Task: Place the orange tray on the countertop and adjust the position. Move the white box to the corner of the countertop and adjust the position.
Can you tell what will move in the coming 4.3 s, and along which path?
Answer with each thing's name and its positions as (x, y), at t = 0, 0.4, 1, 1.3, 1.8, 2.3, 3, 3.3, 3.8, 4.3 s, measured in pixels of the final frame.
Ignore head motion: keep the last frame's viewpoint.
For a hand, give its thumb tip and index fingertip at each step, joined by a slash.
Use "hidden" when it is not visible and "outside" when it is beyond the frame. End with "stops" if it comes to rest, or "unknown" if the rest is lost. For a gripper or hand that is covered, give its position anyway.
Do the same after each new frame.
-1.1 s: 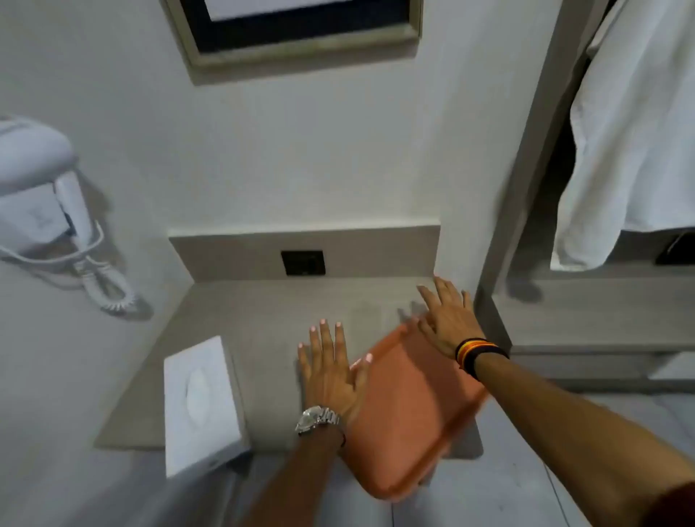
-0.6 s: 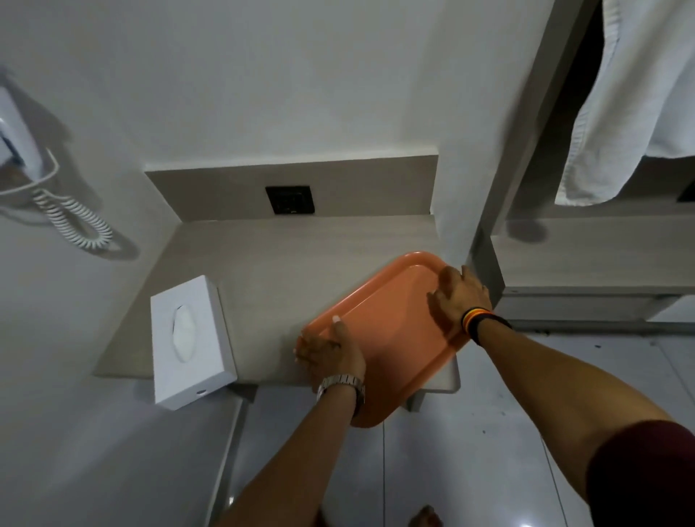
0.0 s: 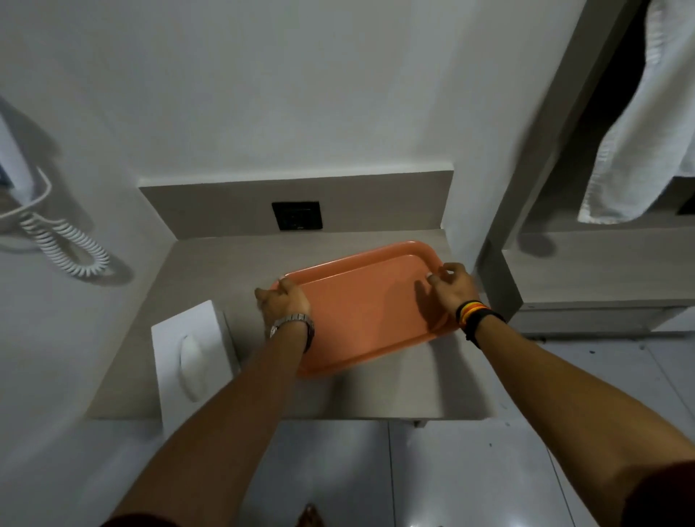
orange plastic tray: (364, 308) (330, 278) (328, 279) (329, 277) (328, 264) stops
white tissue box: (193, 367) (193, 367) (193, 367) (193, 367) (193, 367) (193, 367) (196, 362) (172, 305) (173, 277) (159, 277)
left hand: (278, 280)/(261, 293) (259, 246)/(245, 253) (305, 320)/(284, 302) (300, 338)/(281, 314) (292, 319)/(281, 297) (198, 324)/(176, 305) (162, 363)/(170, 367) (141, 306)/(148, 305) (150, 276)/(151, 276) (197, 335)/(184, 307)
right hand: (428, 275)/(443, 268) (390, 265)/(408, 261) (353, 339)/(364, 307) (356, 346)/(368, 310) (352, 326)/(363, 293) (275, 323)/(271, 287) (218, 370)/(215, 355) (190, 317)/(198, 302) (189, 289)/(195, 281) (215, 356)/(231, 323)

